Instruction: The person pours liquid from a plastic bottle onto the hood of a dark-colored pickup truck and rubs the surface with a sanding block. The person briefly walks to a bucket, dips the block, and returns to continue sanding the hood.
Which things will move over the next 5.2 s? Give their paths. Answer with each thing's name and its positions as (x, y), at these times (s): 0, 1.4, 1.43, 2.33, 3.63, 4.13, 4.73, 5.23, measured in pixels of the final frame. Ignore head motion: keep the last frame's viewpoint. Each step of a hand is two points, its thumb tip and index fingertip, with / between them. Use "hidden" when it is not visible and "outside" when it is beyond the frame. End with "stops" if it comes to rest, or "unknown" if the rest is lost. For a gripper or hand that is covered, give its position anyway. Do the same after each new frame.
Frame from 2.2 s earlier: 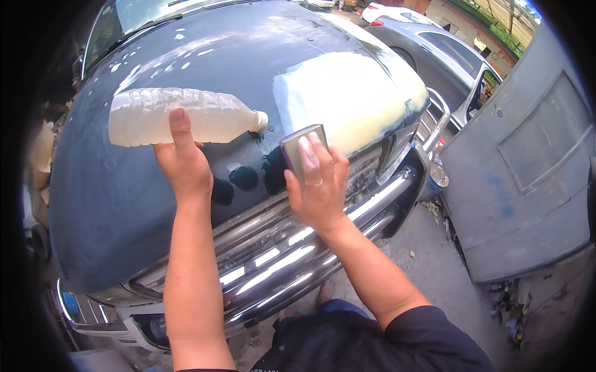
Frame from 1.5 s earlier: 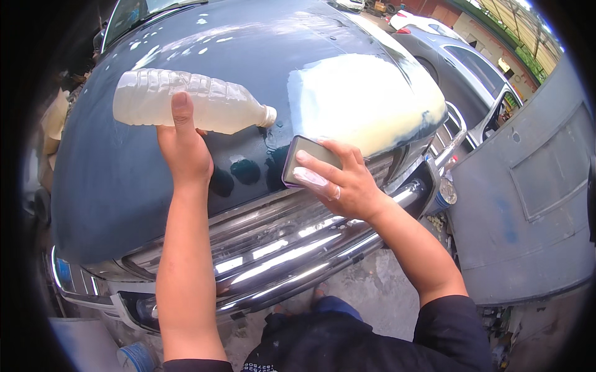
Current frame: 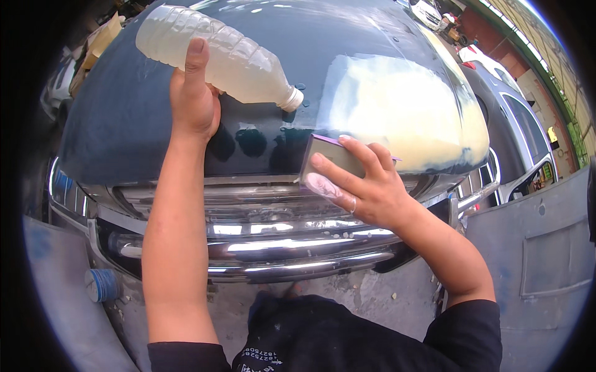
clear plastic bottle: (216, 56) (219, 54) (219, 54) (209, 51) (228, 50) (224, 46) (220, 51) (226, 49)
gray and purple sanding block: (333, 166) (329, 167) (334, 174) (323, 178) (360, 55) (369, 47) (354, 60) (362, 56)
left hand: (194, 40)/(218, 33) (200, 37)/(221, 33) (200, 37)/(221, 33) (206, 43)/(219, 36) (237, 46)/(241, 39) (234, 43)/(241, 36) (229, 48)/(237, 43) (234, 49)/(239, 40)
right hand: (341, 189)/(319, 179) (327, 191)/(318, 170) (330, 197)/(324, 175) (316, 200)/(317, 165) (350, 63)/(370, 41) (361, 53)/(381, 36) (348, 70)/(368, 46) (356, 64)/(374, 42)

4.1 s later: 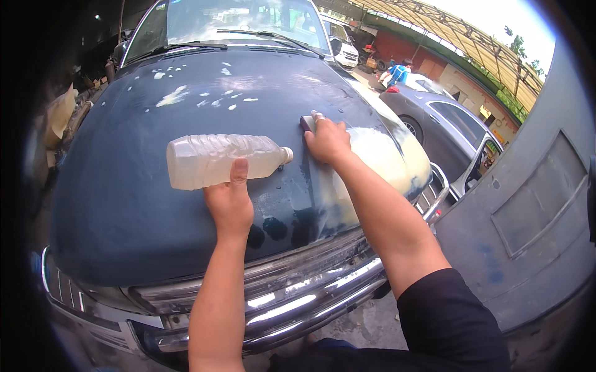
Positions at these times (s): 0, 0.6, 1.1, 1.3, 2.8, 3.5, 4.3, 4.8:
clear plastic bottle: (225, 159) (220, 162) (225, 161) (213, 168) (206, 168) (210, 168) (216, 166) (215, 166)
gray and purple sanding block: (313, 128) (307, 144) (311, 138) (307, 199) (296, 182) (297, 153) (307, 164) (309, 156)
left hand: (239, 158)/(232, 147) (232, 161)/(227, 153) (237, 162)/(230, 150) (224, 166)/(217, 154) (216, 164)/(209, 153) (215, 166)/(211, 152) (224, 164)/(220, 154) (222, 163)/(217, 153)
right hand: (309, 135)/(319, 115) (305, 154)/(314, 129) (308, 146)/(316, 123) (306, 212)/(307, 179) (292, 199)/(296, 163) (295, 163)/(304, 131) (305, 179)/(311, 148) (309, 169)/(314, 141)

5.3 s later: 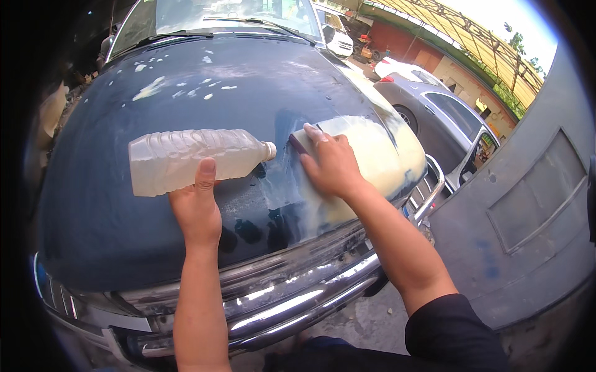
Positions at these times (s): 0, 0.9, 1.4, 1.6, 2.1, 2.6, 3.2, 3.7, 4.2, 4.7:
gray and purple sanding block: (306, 142) (308, 125) (303, 123) (297, 176) (295, 164) (305, 131) (298, 145) (294, 176) (304, 194) (305, 190)
right hand: (306, 157)/(309, 127) (308, 135)/(310, 109) (305, 140)/(307, 110) (299, 198)/(290, 161) (298, 182)/(289, 144) (306, 142)/(304, 112) (298, 160)/(294, 127) (296, 188)/(286, 150) (305, 219)/(296, 179) (305, 214)/(299, 175)

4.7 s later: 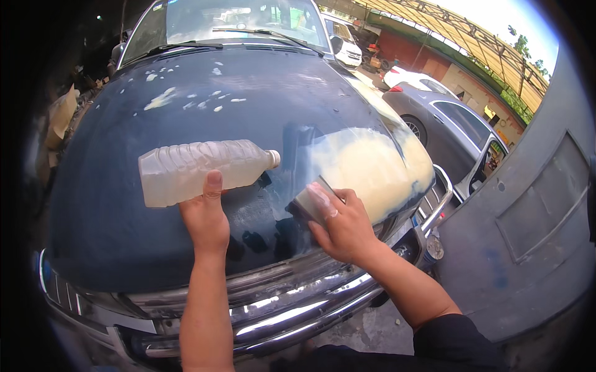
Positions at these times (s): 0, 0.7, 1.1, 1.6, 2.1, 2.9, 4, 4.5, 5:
clear plastic bottle: (204, 169) (218, 168) (218, 169) (217, 169) (210, 172) (216, 169) (210, 170) (215, 170) (216, 170)
gray and purple sanding block: (316, 201) (318, 169) (320, 183) (314, 162) (309, 178) (313, 159) (318, 220) (326, 193) (331, 178)
left hand: (212, 170)/(204, 157) (219, 168)/(217, 154) (219, 172)/(216, 154) (219, 172)/(214, 152) (208, 172)/(201, 151) (212, 167)/(212, 153) (209, 172)/(204, 154) (213, 169)/(207, 152) (215, 170)/(209, 152)
right hand: (315, 225)/(310, 187) (318, 187)/(321, 148) (321, 203)/(321, 163) (318, 184)/(318, 150) (313, 198)/(306, 165) (315, 176)/(315, 139) (315, 244)/(311, 208) (321, 213)/(321, 176) (332, 195)/(334, 162)

